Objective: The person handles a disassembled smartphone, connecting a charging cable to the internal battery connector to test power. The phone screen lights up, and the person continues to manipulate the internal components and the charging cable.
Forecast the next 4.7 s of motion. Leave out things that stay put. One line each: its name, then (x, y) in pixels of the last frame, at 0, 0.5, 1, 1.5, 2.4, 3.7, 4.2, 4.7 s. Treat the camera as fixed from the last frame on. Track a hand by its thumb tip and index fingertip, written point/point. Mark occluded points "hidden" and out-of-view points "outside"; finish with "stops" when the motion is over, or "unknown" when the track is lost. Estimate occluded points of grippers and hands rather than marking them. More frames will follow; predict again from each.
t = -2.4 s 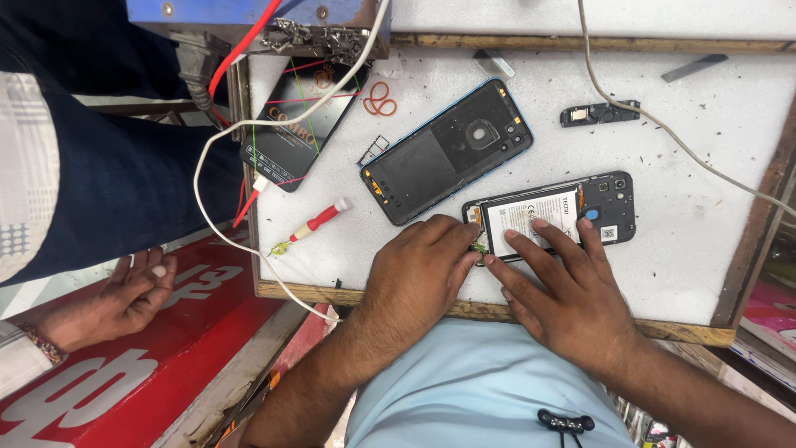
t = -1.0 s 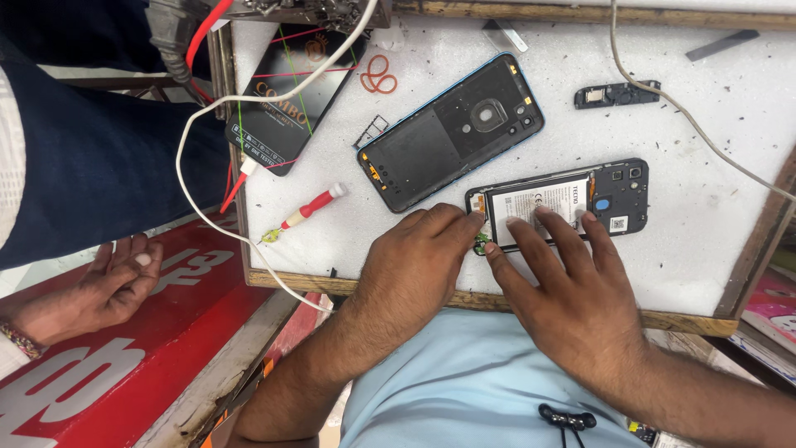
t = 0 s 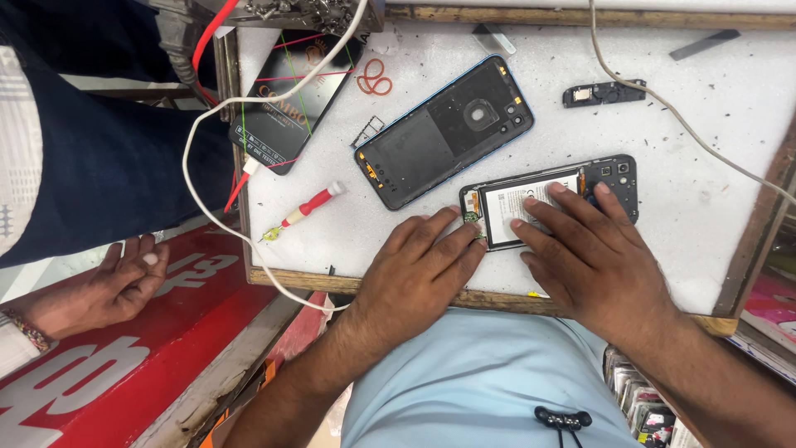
black Tecno smartphone with open back: (549, 203) (553, 201) (554, 204) (554, 203) (553, 202) (553, 204) (552, 206) (551, 222)
left hand: (465, 272)/(480, 244) (480, 264)/(480, 246) (466, 259)/(479, 238) (462, 254)/(468, 231) (434, 267)/(430, 237) (437, 244)/(454, 214) (458, 256)/(459, 220) (468, 261)/(476, 241)
right hand: (531, 258)/(518, 225) (532, 255)/(521, 226) (527, 263)/(510, 238) (522, 275)/(493, 242) (497, 262)/(477, 228) (500, 256)/(480, 235) (504, 265)/(492, 220) (538, 273)/(526, 214)

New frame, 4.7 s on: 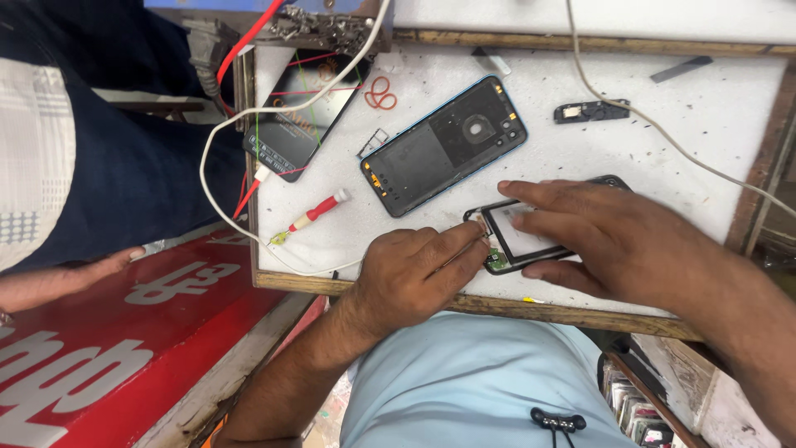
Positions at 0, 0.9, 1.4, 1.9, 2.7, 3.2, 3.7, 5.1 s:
black Tecno smartphone with open back: (547, 224) (536, 201) (556, 208) (550, 224) (552, 201) (556, 202) (546, 201) (546, 200)
white charging cable: (204, 153) (206, 149) (209, 137) (215, 137) (214, 143) (210, 145) (199, 147) (176, 166)
left hand: (469, 261)/(477, 242) (461, 236)/(465, 212) (454, 247)/(467, 223) (444, 239)/(442, 220) (439, 237)/(443, 227) (443, 236)/(445, 225) (443, 232)/(442, 223) (447, 226)/(450, 217)
right hand: (535, 273)/(524, 217) (572, 218)/(591, 184) (591, 222)/(629, 205) (687, 219)/(747, 174) (568, 241)/(658, 115) (564, 242)/(654, 130) (556, 246)/(656, 120) (559, 254)/(647, 102)

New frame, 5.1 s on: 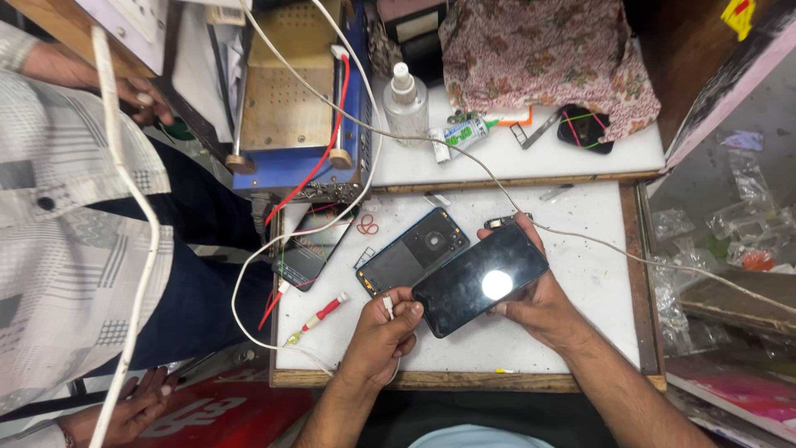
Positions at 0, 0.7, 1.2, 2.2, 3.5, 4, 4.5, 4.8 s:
black Tecno smartphone with open back: (479, 279) (480, 279) (479, 280) (481, 282) (501, 277) (502, 386) (529, 390) (520, 349)
white charging cable: (236, 283) (235, 289) (241, 283) (247, 281) (246, 283) (250, 274) (257, 270) (256, 265)
left hand: (419, 307)/(421, 303) (420, 305)/(421, 302) (420, 305)/(422, 302) (423, 309)/(427, 300) (441, 316)/(438, 302) (436, 348)/(439, 331) (435, 358)/(447, 334) (442, 334)/(442, 315)
right hand: (492, 311)/(518, 214) (501, 313)/(516, 217) (500, 314)/(515, 218) (502, 320)/(505, 229) (461, 315)/(454, 284) (472, 365)/(456, 355) (477, 364)/(459, 345) (473, 348)/(461, 319)

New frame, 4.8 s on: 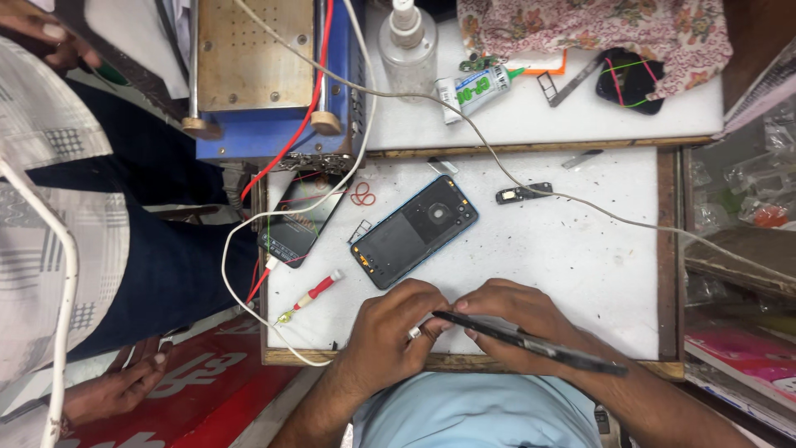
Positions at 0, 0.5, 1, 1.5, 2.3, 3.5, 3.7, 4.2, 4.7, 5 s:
black Tecno smartphone with open back: (529, 343) (539, 266) (544, 245) (542, 243) (534, 240) (490, 263) (507, 247) (531, 231) stops
white charging cable: (225, 249) (216, 255) (214, 262) (206, 264) (208, 266) (206, 263) (210, 258) (210, 266) stops
left hand: (442, 324)/(443, 304) (443, 301)/(428, 268) (414, 301)/(430, 279) (428, 291)/(424, 273) (444, 298)/(439, 279) (435, 283)/(436, 269) (437, 282)/(434, 269) (442, 292)/(439, 277) (458, 295)/(445, 287) (457, 297)/(444, 289)
right hand: (475, 335)/(464, 306) (484, 295)/(483, 256) (495, 281)/(494, 234) (495, 277)/(494, 231) (490, 277)/(487, 232) (472, 310)/(455, 270) (479, 292)/(466, 248) (496, 268)/(488, 223) (503, 264)/(493, 220) (504, 261)/(494, 217)

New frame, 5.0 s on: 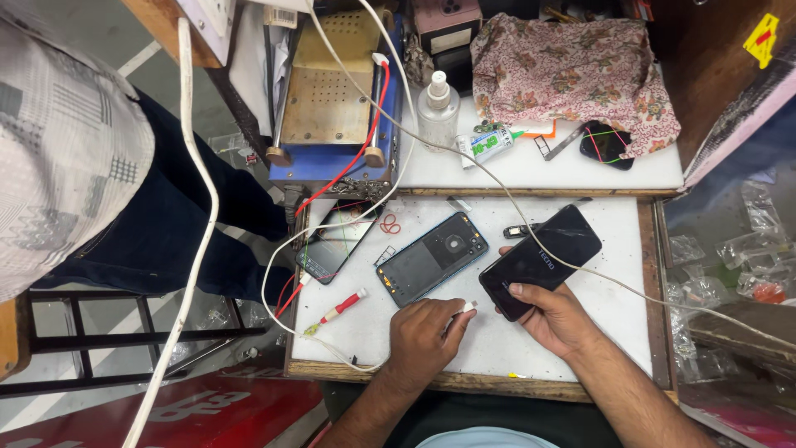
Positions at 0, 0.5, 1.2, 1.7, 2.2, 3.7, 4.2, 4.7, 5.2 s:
black Tecno smartphone with open back: (540, 263) (539, 262) (540, 260) (542, 262) (544, 263) (554, 270) (551, 273) (530, 283) (524, 292)
white charging cable: (266, 270) (267, 270) (267, 265) (262, 269) (275, 262) (284, 267) (281, 271) (293, 264) (293, 264)
small red and white screwdriver: (335, 311) (335, 311) (335, 311) (335, 311) (335, 311) (335, 311) (335, 311) (366, 312) (580, 168)
left hand: (472, 316)/(462, 306) (471, 312)/(465, 301) (465, 311)/(467, 293) (464, 310)/(465, 293) (465, 308)/(468, 291) (478, 313)/(475, 301) (477, 318)/(471, 304) (363, 322)/(361, 309) (553, 163)/(590, 137)
right hand: (513, 290)/(504, 254) (510, 290)/(500, 256) (515, 288)/(507, 254) (516, 290)/(508, 256) (515, 293)/(506, 259) (516, 299)/(515, 263) (508, 308)/(507, 270) (494, 324)/(484, 287) (496, 335)/(482, 297)

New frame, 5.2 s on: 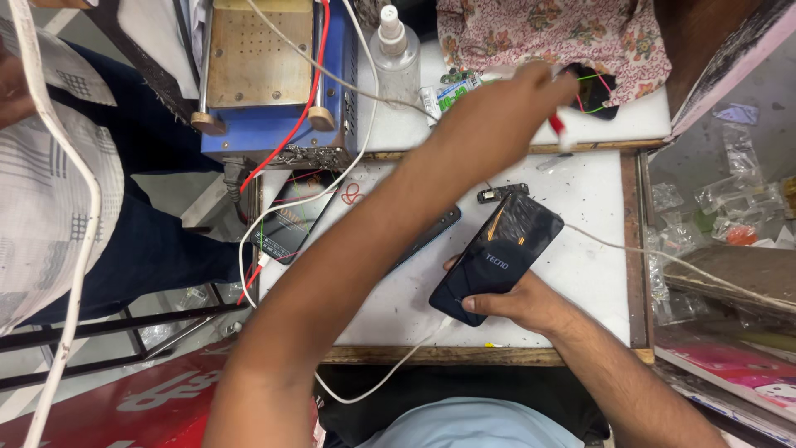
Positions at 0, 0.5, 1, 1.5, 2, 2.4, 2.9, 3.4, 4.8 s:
black Tecno smartphone with open back: (496, 259) (494, 258) (489, 259) (490, 259) (490, 261) (488, 265) (478, 255) (467, 246) (468, 250)
small red and white screwdriver: (555, 121) (550, 41) stops
left hand: (524, 116)/(566, 84) (436, 263)/(437, 232) (445, 322)/(432, 273) (441, 311)/(446, 279) (440, 314)/(442, 278) (441, 319)/(444, 279) (437, 313)/(440, 274) (432, 308)/(432, 270) (431, 312)/(431, 274)

